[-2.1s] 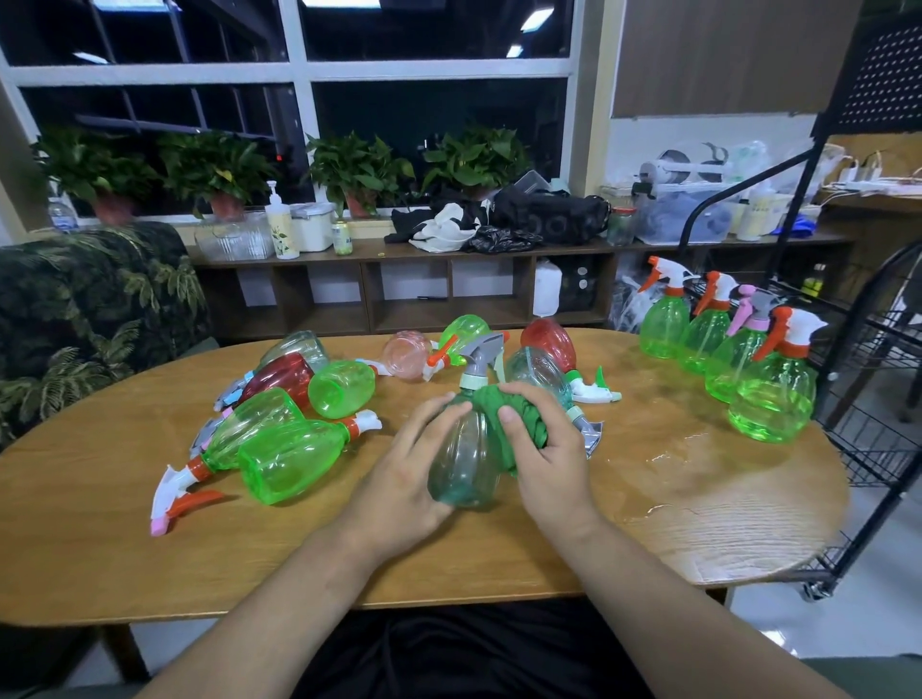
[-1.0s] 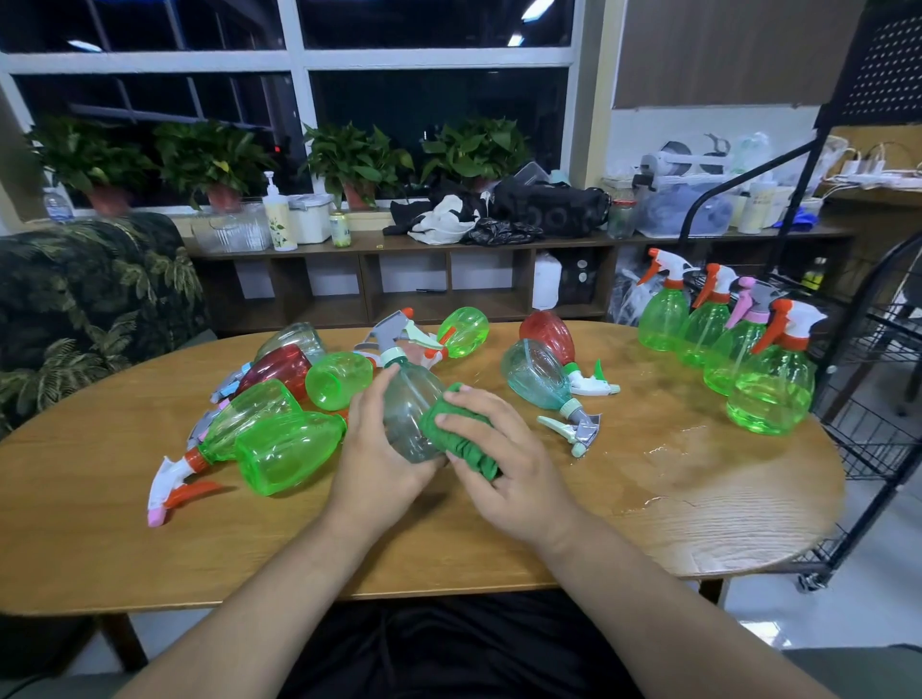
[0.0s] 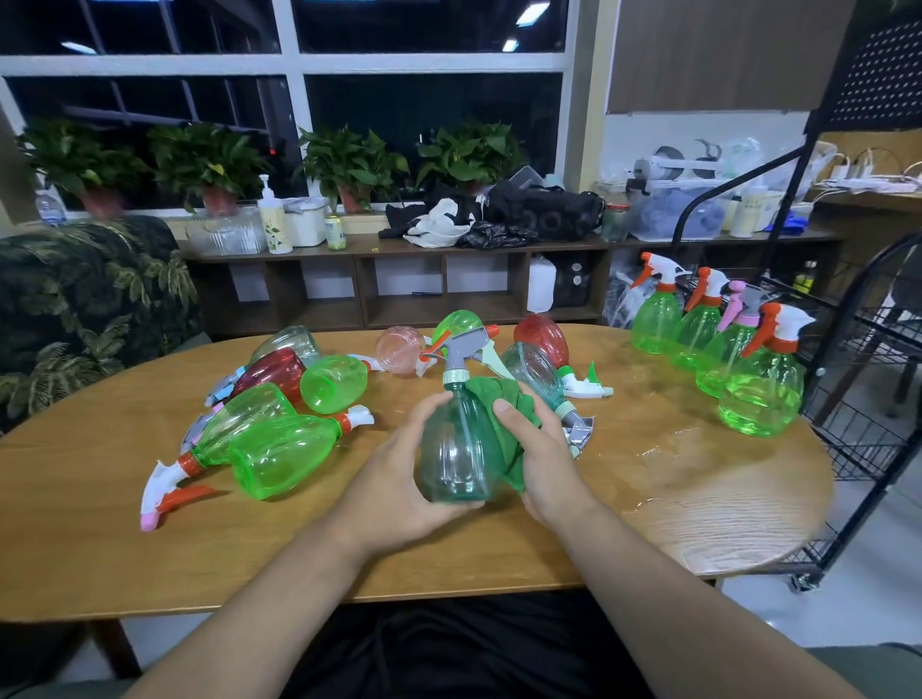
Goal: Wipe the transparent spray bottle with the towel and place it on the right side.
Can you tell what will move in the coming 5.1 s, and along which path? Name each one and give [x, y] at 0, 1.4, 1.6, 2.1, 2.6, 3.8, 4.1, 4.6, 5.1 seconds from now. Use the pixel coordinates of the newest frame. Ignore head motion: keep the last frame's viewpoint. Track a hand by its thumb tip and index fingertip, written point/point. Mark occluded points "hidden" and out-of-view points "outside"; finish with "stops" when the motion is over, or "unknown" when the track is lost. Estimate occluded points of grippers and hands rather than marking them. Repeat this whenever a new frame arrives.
transparent spray bottle with gray head: [458, 435] [447, 428] [461, 435] [453, 437] [416, 413] [458, 437] [427, 421] [432, 428] [465, 440]
green towel: [506, 422] [497, 432] [507, 427] [498, 421] [473, 433] [503, 425] [482, 436] [488, 435] [506, 424]
left hand: [487, 503]/[454, 394] [483, 491]/[443, 388] [492, 507]/[457, 393] [484, 491]/[447, 390] [456, 460]/[408, 373] [489, 502]/[453, 395] [469, 473]/[419, 381] [474, 486]/[428, 388] [492, 512]/[463, 399]
right hand: [491, 403]/[496, 383] [483, 408]/[473, 395] [495, 399]/[480, 389] [486, 413]/[479, 387] [461, 440]/[457, 403] [488, 413]/[481, 391] [469, 429]/[463, 398] [471, 426]/[466, 395] [495, 402]/[498, 380]

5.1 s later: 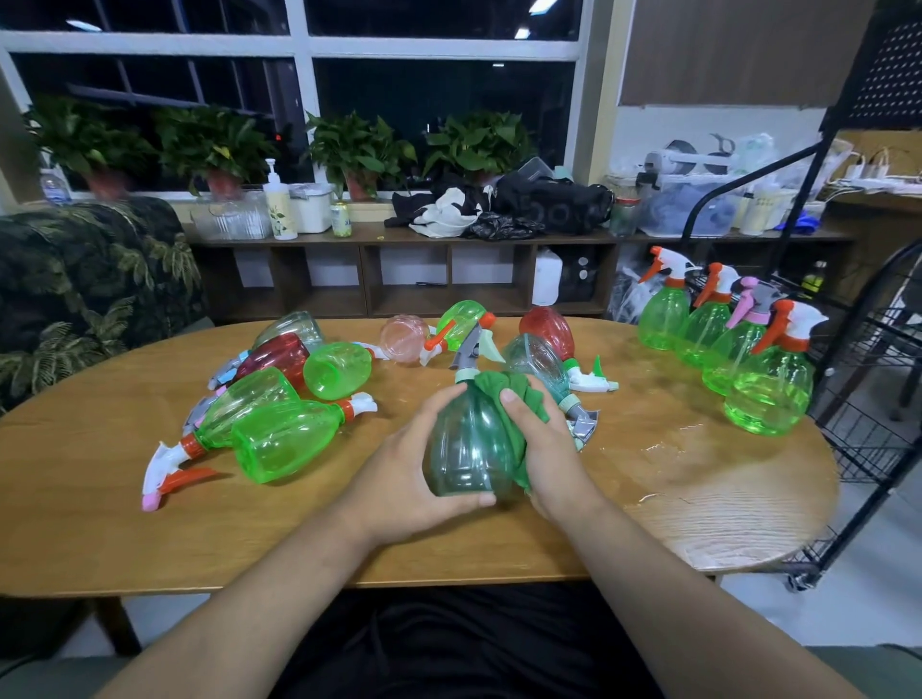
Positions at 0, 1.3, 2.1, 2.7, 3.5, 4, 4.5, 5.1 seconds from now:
transparent spray bottle with gray head: [470, 429] [464, 436] [433, 410] [442, 419] [453, 424] [411, 399] [456, 431] [459, 429]
green towel: [511, 415] [504, 412] [486, 423] [495, 427] [501, 420] [478, 422] [502, 413] [502, 415]
left hand: [495, 502]/[469, 389] [494, 507]/[470, 391] [478, 467]/[427, 368] [484, 483]/[445, 375] [489, 491]/[451, 379] [458, 445]/[398, 363] [489, 500]/[457, 386] [490, 497]/[457, 383]
right hand: [501, 393]/[504, 370] [490, 400]/[488, 383] [473, 418]/[472, 387] [482, 413]/[478, 386] [490, 407]/[485, 381] [468, 428]/[475, 390] [492, 405]/[487, 378] [489, 406]/[488, 381]

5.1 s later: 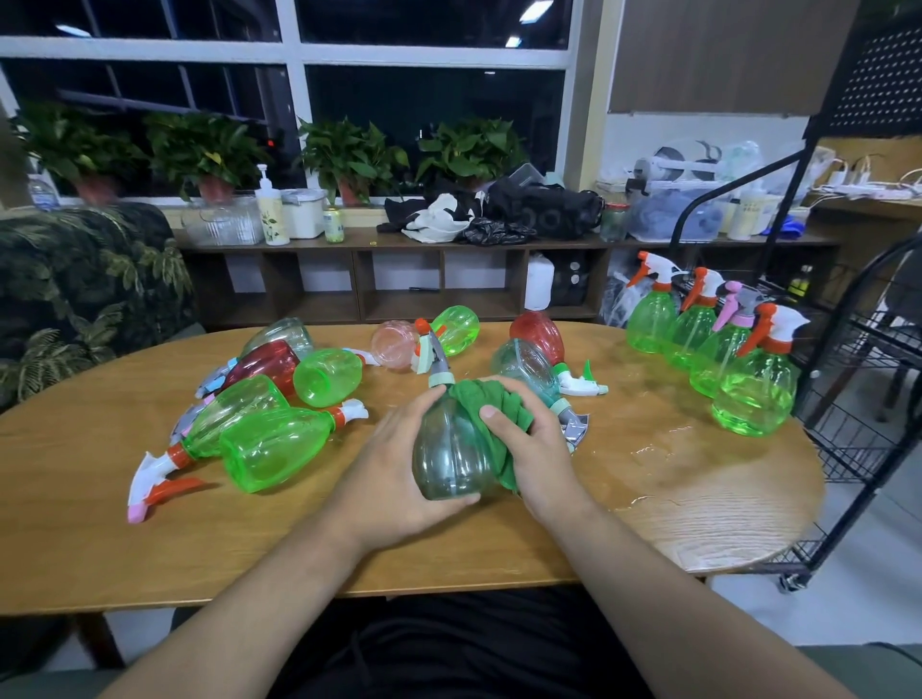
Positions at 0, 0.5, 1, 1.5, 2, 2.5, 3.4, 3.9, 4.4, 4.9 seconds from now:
transparent spray bottle with gray head: [449, 434] [402, 408] [439, 432] [453, 434] [435, 423] [411, 412] [457, 441] [461, 442] [437, 429] [429, 422]
green towel: [493, 419] [467, 437] [485, 420] [499, 420] [486, 422] [463, 431] [503, 422] [506, 421] [479, 428] [478, 434]
left hand: [481, 501]/[448, 387] [448, 454]/[388, 372] [476, 493]/[437, 387] [482, 508]/[448, 391] [472, 482]/[425, 375] [451, 459]/[398, 374] [482, 512]/[452, 390] [483, 511]/[456, 395] [465, 484]/[427, 386] [461, 477]/[420, 380]
right hand: [480, 410]/[479, 385] [457, 435]/[453, 402] [473, 413]/[472, 379] [490, 397]/[479, 386] [476, 412]/[473, 384] [453, 435]/[450, 397] [493, 398]/[473, 389] [493, 405]/[480, 389] [469, 434]/[463, 399] [467, 429]/[461, 391]

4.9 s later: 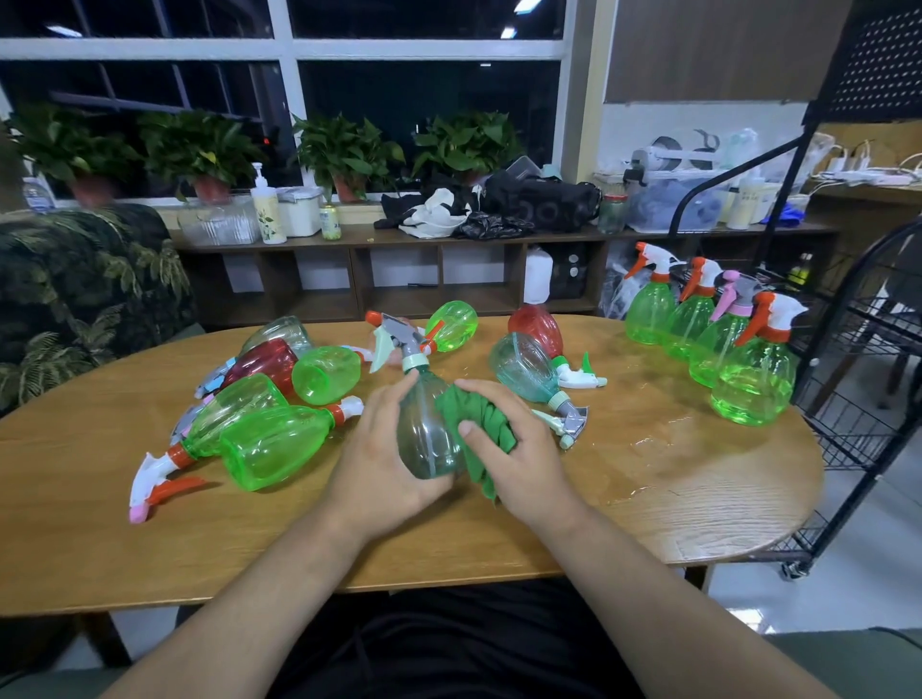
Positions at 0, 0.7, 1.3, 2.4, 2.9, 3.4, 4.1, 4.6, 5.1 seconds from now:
transparent spray bottle with gray head: [428, 417] [463, 434] [453, 435] [460, 431] [459, 439] [418, 410] [452, 439] [463, 433] [441, 427]
green towel: [477, 428] [504, 414] [487, 410] [503, 418] [497, 415] [472, 427] [492, 416] [503, 415] [474, 415]
left hand: [461, 471]/[418, 375] [484, 509]/[449, 388] [472, 492]/[440, 391] [484, 512]/[454, 385] [474, 500]/[456, 392] [460, 460]/[405, 373] [482, 499]/[451, 396] [481, 507]/[451, 390] [464, 480]/[436, 381]
right hand: [466, 423]/[460, 385] [489, 394]/[474, 383] [481, 419]/[472, 384] [490, 390]/[467, 389] [486, 403]/[479, 379] [464, 436]/[453, 398] [483, 402]/[475, 377] [492, 391]/[487, 375] [463, 422]/[460, 387]

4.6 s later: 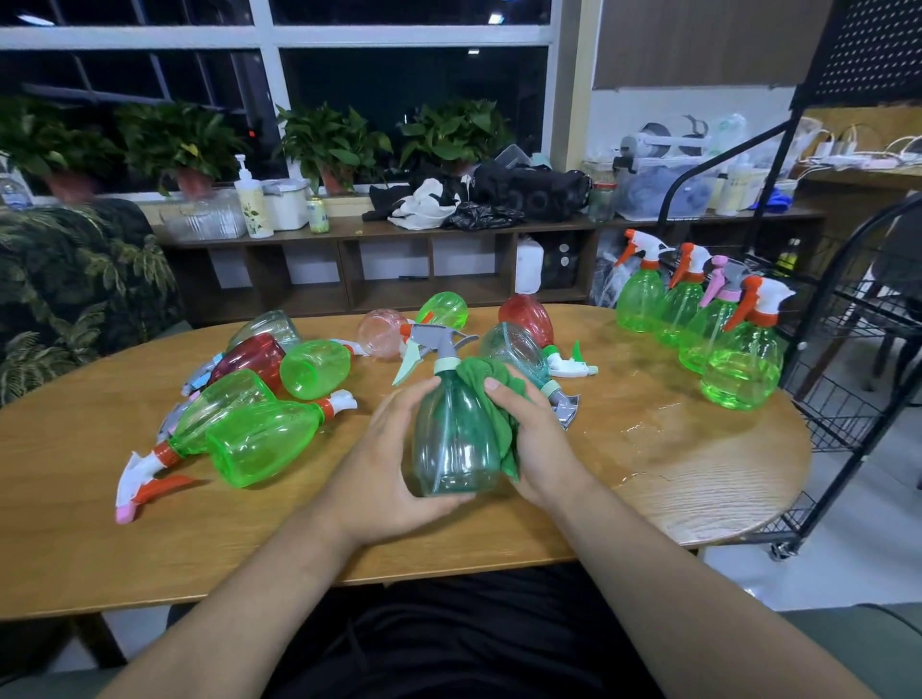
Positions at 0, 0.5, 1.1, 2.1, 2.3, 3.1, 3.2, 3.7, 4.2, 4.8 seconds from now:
transparent spray bottle with gray head: [452, 424] [431, 419] [404, 406] [446, 431] [441, 428] [430, 417] [444, 421] [413, 404] [405, 391] [401, 389]
green towel: [493, 405] [464, 405] [462, 421] [488, 403] [476, 402] [482, 409] [487, 406] [477, 418] stops
left hand: [472, 497]/[440, 381] [455, 472]/[425, 373] [449, 449]/[395, 362] [473, 494]/[446, 382] [471, 482]/[432, 379] [467, 479]/[423, 372] [471, 485]/[433, 375] [452, 442]/[403, 359] [421, 386]/[393, 352] [421, 374]/[388, 349]
right hand: [481, 381]/[476, 366] [453, 413]/[448, 378] [452, 413]/[444, 379] [472, 391]/[465, 367] [463, 401]/[456, 370] [469, 388]/[457, 372] [475, 382]/[460, 375] [460, 395]/[458, 372] [471, 391]/[469, 364] [465, 394]/[467, 359]

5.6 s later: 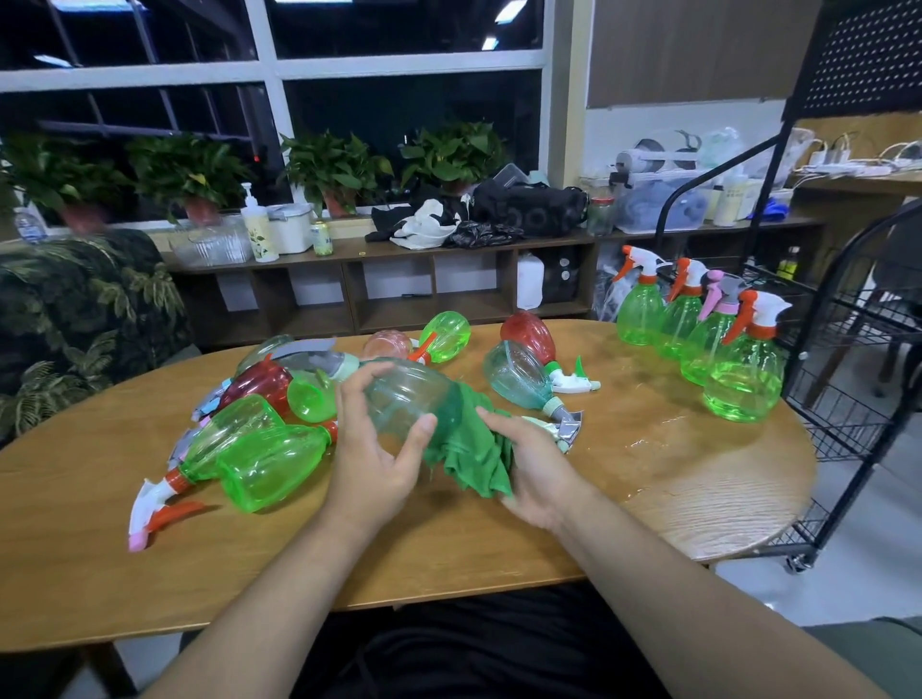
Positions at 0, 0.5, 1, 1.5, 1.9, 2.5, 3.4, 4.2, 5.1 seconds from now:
transparent spray bottle with gray head: [398, 395] [424, 404] [429, 415] [426, 423] [427, 422] [430, 418] [423, 424] [415, 401] [398, 406]
green towel: [471, 442] [497, 418] [492, 410] [454, 368] [441, 369] [471, 330] [463, 349] [483, 400] [440, 410]
left hand: [425, 413]/[389, 364] [462, 415]/[404, 355] [462, 428]/[414, 370] [453, 441]/[393, 362] [469, 451]/[395, 358] [464, 443]/[400, 368] [435, 433]/[403, 376] [409, 410]/[395, 380] [415, 404]/[397, 381]
right hand: [477, 410]/[449, 409] [495, 393]/[481, 377] [482, 393]/[488, 362] [464, 377]/[429, 348] [445, 381]/[416, 346] [482, 334]/[451, 298] [463, 338]/[432, 322] [470, 386]/[476, 356] [432, 417]/[435, 384]

